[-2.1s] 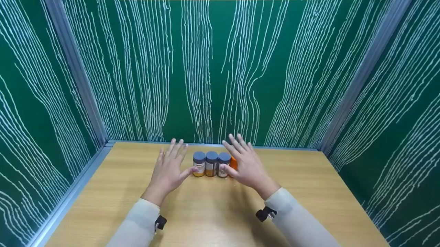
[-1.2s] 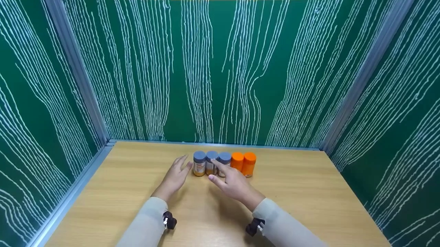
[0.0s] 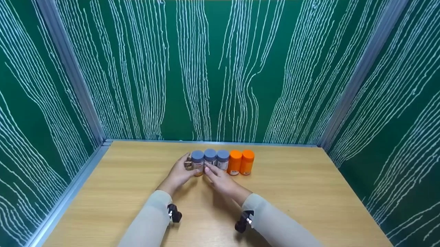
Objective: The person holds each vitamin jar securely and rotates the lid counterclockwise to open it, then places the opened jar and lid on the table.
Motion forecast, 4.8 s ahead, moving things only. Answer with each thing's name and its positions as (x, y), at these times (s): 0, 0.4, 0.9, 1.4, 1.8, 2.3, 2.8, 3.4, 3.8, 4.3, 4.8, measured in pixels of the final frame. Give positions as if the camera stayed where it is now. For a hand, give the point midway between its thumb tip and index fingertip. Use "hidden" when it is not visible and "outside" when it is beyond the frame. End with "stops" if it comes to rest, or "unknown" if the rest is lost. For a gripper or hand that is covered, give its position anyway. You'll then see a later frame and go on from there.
gray vitamin jar with white and orange label: (197, 166) (198, 168) (197, 171) (199, 169) (199, 167) (206, 170) (206, 169) (207, 171) stops
gray lid with orange and white inside: (197, 156) (198, 158) (197, 161) (201, 159) (205, 159) (214, 164) (216, 163) (217, 169) (217, 171) stops
left hand: (204, 159) (206, 165) (208, 170) (209, 165) (213, 163) (218, 165) (218, 166) (219, 170) stops
right hand: (213, 164) (214, 164) (213, 164) (217, 162) (219, 159) (220, 162) (222, 162) (226, 163) (227, 163) (224, 167) (224, 168)

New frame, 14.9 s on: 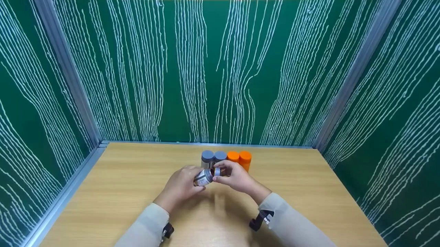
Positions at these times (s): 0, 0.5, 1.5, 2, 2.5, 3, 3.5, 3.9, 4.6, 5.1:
gray vitamin jar with white and orange label: (203, 178) (202, 177) (188, 166) (162, 162) (140, 166) (131, 169) (132, 169) (129, 171) stops
gray lid with orange and white inside: (217, 172) (219, 171) (234, 165) (254, 157) (273, 157) (280, 166) (281, 173) stops
left hand: (214, 178) (213, 177) (199, 165) (171, 162) (150, 164) (141, 168) (141, 168) (137, 171) stops
right hand: (223, 172) (225, 172) (239, 162) (259, 152) (277, 154) (286, 165) (288, 171) (290, 173) stops

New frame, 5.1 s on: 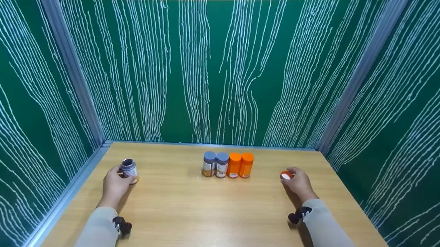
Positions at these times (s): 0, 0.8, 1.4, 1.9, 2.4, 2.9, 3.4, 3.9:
left hand: (138, 170) (148, 156) (181, 158) (198, 161) (204, 161) (213, 162) (215, 169) (217, 168)
right hand: (294, 174) (283, 158) (249, 165) (230, 171) (222, 172) (221, 171) stops

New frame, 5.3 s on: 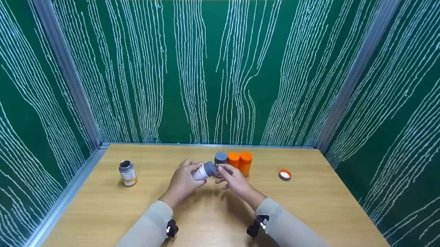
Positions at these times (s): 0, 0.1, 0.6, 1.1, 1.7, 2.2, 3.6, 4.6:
gray-lidded vitamin jar with white label: (204, 172) (205, 172) (210, 176) (211, 177) (210, 178) stops
left hand: (215, 171) (215, 171) (222, 174) (223, 176) (223, 179) (220, 177) stops
right hand: (226, 166) (227, 165) (225, 164) (223, 169) (221, 171) stops

